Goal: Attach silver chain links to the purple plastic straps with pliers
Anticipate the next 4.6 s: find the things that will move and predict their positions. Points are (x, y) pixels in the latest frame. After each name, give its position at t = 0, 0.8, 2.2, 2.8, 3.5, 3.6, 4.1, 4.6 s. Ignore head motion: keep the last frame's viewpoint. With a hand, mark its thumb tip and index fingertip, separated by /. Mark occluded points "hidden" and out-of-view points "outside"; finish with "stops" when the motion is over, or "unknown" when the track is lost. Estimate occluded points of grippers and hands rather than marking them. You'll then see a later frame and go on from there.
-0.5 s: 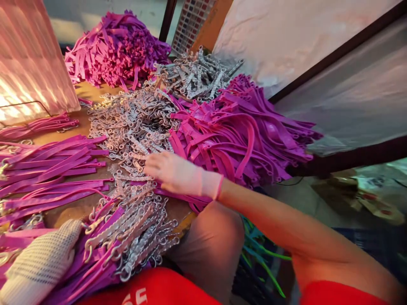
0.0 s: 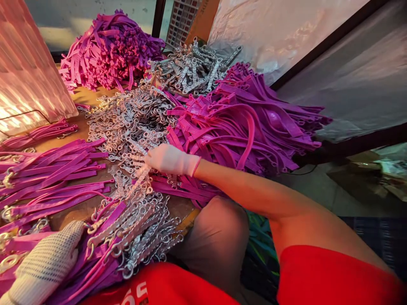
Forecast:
bunch of metal rings: hidden hidden hidden (70, 283) (57, 303) (65, 290) hidden hidden
silver chain link: hidden hidden (151, 168) (100, 228) (88, 243) (89, 240) (95, 231) (89, 242)
right hand: (152, 160)/(152, 160) (161, 194)/(161, 196) (154, 173)/(145, 167) (100, 238)/(99, 223) (83, 250)/(78, 239) (81, 253)/(80, 237) (78, 259)/(82, 241) (82, 257)/(74, 244)

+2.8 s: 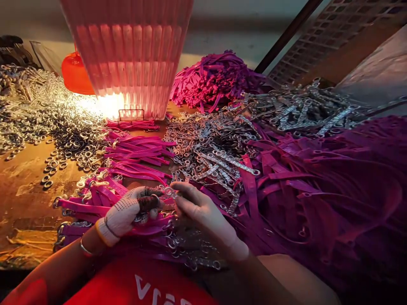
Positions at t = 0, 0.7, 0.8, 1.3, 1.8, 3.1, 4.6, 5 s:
silver chain link: (169, 193) (162, 196) (164, 194) (170, 192) (161, 197) (185, 165) (152, 206) (183, 203)
purple plastic strap: hidden hidden hidden hidden hidden hidden (121, 182) (138, 194)
left hand: (160, 198)/(162, 197) (154, 196)/(158, 196) (155, 198)/(161, 191) (161, 205)/(168, 193) (152, 202)/(150, 207) unknown
right hand: (174, 197)/(170, 190) (163, 196)/(159, 189) (163, 196)/(160, 189) (168, 196)/(164, 191) (162, 200)/(156, 191) (190, 164)/(182, 161) (154, 214)/(155, 212) (177, 192)/(185, 192)

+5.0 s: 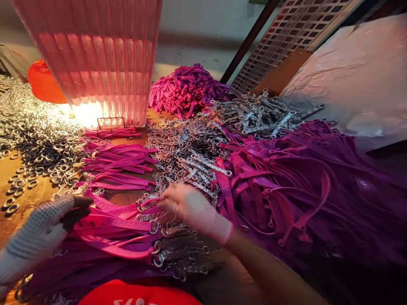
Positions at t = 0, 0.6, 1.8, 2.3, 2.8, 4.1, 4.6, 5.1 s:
bunch of metal rings: hidden (115, 226) hidden hidden (123, 198) hidden hidden hidden
silver chain link: hidden (183, 165) (151, 197) (175, 180) (150, 191) (139, 202) (140, 218) (166, 215)
purple plastic strap: hidden hidden hidden (117, 183) (109, 204) (99, 191) (95, 204) (120, 212)
right hand: (160, 203)/(169, 202) (183, 164)/(182, 162) (148, 199)/(144, 196) (176, 175)/(169, 172) (154, 194)/(146, 187) (139, 203)/(136, 184) (138, 220)/(143, 211) (187, 172)/(189, 172)

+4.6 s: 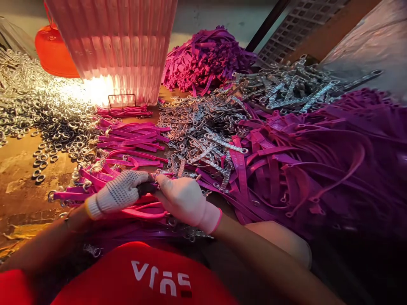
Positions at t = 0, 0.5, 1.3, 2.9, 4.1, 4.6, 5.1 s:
silver chain link: (156, 184) (181, 182) hidden hidden hidden hidden hidden
purple plastic strap: (114, 171) (138, 179) hidden hidden hidden hidden hidden
silver chain link: hidden hidden (223, 137) (191, 146) (156, 171) (156, 172) (158, 177)
purple plastic strap: hidden hidden hidden (131, 159) (115, 159) (110, 166) (113, 171)
left hand: (147, 186)/(149, 192) (120, 172)/(127, 171) (155, 176)/(153, 185) (154, 165)/(156, 164) (153, 174)/(147, 182) (151, 175)/(147, 184) (152, 179)/(149, 187)
right hand: (154, 187)/(158, 181) (202, 147)/(203, 147) (221, 148)/(220, 142) (197, 143)/(186, 146) (159, 173)/(154, 168) (153, 179)/(153, 166) (156, 179)/(159, 178)

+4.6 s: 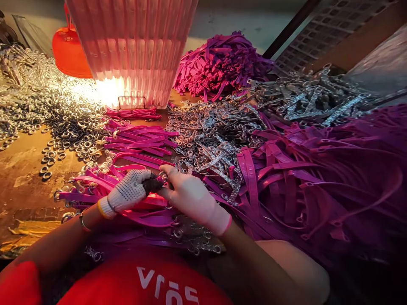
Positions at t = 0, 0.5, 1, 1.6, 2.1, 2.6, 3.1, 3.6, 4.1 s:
bunch of metal rings: hidden hidden hidden hidden hidden hidden hidden (141, 188) (147, 199)
silver chain link: (163, 178) (165, 183) (165, 178) (158, 170) (181, 187) (178, 181) (191, 183) hidden hidden
purple plastic strap: (118, 169) (120, 174) (134, 170) (123, 173) (147, 182) (147, 185) (156, 182) hidden hidden
silver chain link: hidden hidden hidden hidden hidden hidden (202, 167) (201, 169) (171, 182)
left hand: (158, 182)/(153, 190) (160, 186)/(156, 194) (129, 174)/(133, 174) (144, 176)/(146, 176) (150, 186)/(157, 180) (149, 190)/(159, 186) (152, 188)/(161, 179) (151, 169)/(160, 169) (161, 182)/(159, 187)
right hand: (160, 185)/(161, 171) (164, 186)/(166, 184) (162, 188)/(158, 180) (155, 177)/(148, 172) (181, 187)/(171, 184) (180, 186)/(177, 178) (201, 171)/(200, 171) (210, 172)/(199, 171) (178, 191)/(171, 178)

